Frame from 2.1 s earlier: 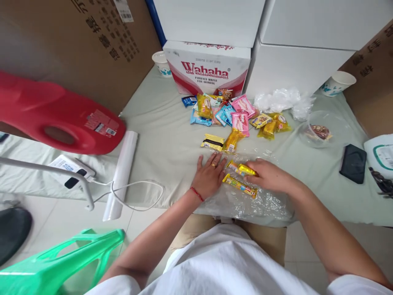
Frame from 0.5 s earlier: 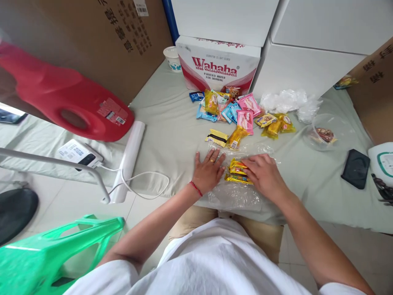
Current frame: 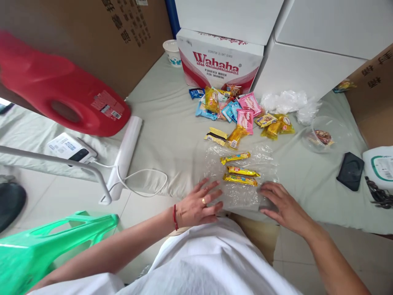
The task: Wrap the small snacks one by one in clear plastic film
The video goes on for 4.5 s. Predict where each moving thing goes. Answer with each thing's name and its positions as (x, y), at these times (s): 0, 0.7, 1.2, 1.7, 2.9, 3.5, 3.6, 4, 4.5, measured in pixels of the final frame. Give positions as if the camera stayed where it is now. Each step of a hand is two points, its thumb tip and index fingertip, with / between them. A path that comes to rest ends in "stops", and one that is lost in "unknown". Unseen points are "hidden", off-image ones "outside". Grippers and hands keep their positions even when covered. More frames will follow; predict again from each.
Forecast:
yellow snack bars: (240, 170) (238, 174) (240, 179) (241, 174) (246, 164) (236, 169) (235, 169) (235, 168) (231, 168)
clear plastic film sheet: (242, 175) (245, 178) (238, 173) (244, 169) (238, 157) (247, 167) (247, 167) (238, 169) (236, 167)
left hand: (217, 214)/(220, 206) (213, 192)/(217, 193) (210, 187)/(214, 188) (213, 166)/(213, 170) (238, 171)/(243, 167) (226, 163)/(220, 147) (223, 160)/(223, 149) (198, 174)/(203, 179) (218, 170)/(219, 171)
right hand: (262, 206)/(257, 195) (240, 162)/(236, 157) (248, 195)/(245, 176) (265, 171)/(264, 175) (246, 146)/(243, 147) (250, 177)/(250, 182) (251, 177)/(249, 181) (245, 181)/(248, 182) (239, 182)/(245, 183)

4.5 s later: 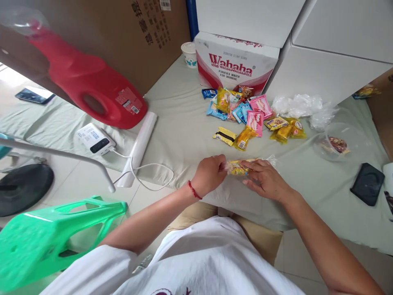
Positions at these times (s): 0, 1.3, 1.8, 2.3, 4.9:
yellow snack bars: (237, 168) (254, 170) (254, 172) (242, 171) hidden
clear plastic film sheet: (243, 166) (261, 166) (260, 169) (244, 171) hidden
left hand: (225, 169)/(226, 170) (247, 171)/(245, 169) (244, 175)/(247, 170) (238, 175)/(246, 167) unknown
right hand: (244, 182)/(251, 184) (275, 154)/(273, 152) (265, 161)/(271, 161) (246, 168)/(240, 165) unknown

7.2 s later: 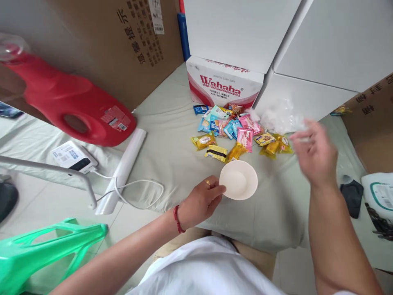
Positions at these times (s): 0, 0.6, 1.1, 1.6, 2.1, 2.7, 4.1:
white paper cup with teal print: (238, 180) (288, 148) (332, 120) stops
clear plastic film sheet: (273, 116) (273, 116) (257, 130) (238, 145) (228, 174) (219, 177) (232, 202)
left hand: (220, 194)/(226, 196) (217, 202)/(220, 191) (204, 200)/(210, 199) (211, 172)/(215, 176) (226, 166)/(222, 170) (225, 164)/(221, 175) (211, 179)/(207, 173)

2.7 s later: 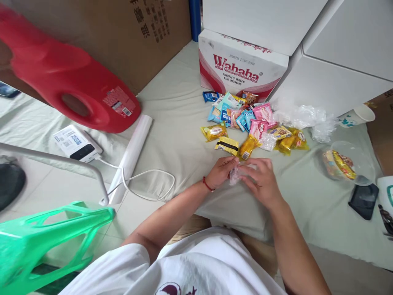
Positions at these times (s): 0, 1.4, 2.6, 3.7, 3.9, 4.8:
clear plastic film sheet: (235, 173) (247, 201) (261, 205) (257, 201) (253, 201) (263, 202)
left hand: (241, 159)/(233, 169) (224, 173)/(218, 167) (247, 192)/(243, 192) (224, 164)/(220, 161) (214, 164)/(218, 162) (253, 181)/(255, 171)
right hand: (243, 174)/(240, 167) (285, 186)/(286, 187) (266, 202)/(253, 199) (284, 216)/(277, 218) (289, 216)/(283, 221) (262, 129)/(262, 132)

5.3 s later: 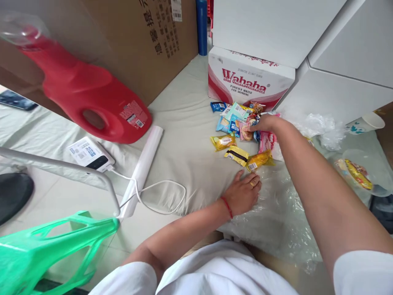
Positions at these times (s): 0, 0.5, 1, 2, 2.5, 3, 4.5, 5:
clear plastic film sheet: (279, 213) (279, 213) (279, 213) (274, 211) (274, 195) (278, 192) (280, 205) (285, 207)
blue snack packets: (257, 134) (256, 127) (289, 189) (276, 207) (276, 207) (283, 208) (274, 204) (279, 205)
left hand: (260, 195)/(262, 184) (258, 193)/(262, 186) (256, 195)/(259, 183) (235, 236)/(239, 232) (240, 183)/(239, 183) (278, 214)/(280, 208) (259, 192)/(248, 177) (273, 206)/(277, 209)
right hand: (249, 131)/(256, 125) (261, 132)/(259, 124) (287, 189)/(277, 176) (298, 261)/(288, 252) (303, 203)/(300, 207) (296, 186)/(293, 180) (277, 218)/(260, 212) (284, 231)/(270, 226)

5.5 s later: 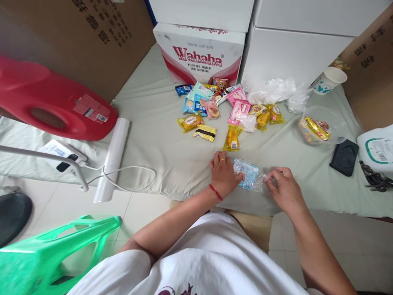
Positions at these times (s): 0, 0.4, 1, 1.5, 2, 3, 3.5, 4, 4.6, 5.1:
clear plastic film sheet: (253, 176) (251, 168) (341, 138) (319, 125) (318, 128) stops
blue snack packets: (246, 174) (251, 167) (341, 138) (319, 125) (318, 128) stops
clear plastic film sheet: (247, 123) (247, 123) (247, 123) (247, 123) (244, 124) (227, 167) (226, 166) (220, 169) (218, 171) (228, 174)
left hand: (242, 174)/(232, 161) (251, 187)/(258, 174) (216, 187)/(225, 189) (214, 188)/(220, 186) (210, 191)/(218, 191) (212, 158)/(207, 164) (213, 166)/(215, 164) (224, 173)/(222, 173) (210, 155)/(209, 163) (211, 157)/(206, 162)
right hand: (266, 178)/(267, 180) (264, 169)/(255, 171) (348, 136)/(364, 131) (333, 125)/(337, 125) (249, 124)/(251, 124) (244, 167)/(245, 167) (237, 166)/(235, 165) (229, 179)/(234, 163) (241, 171)/(243, 168) (259, 162)/(262, 164)

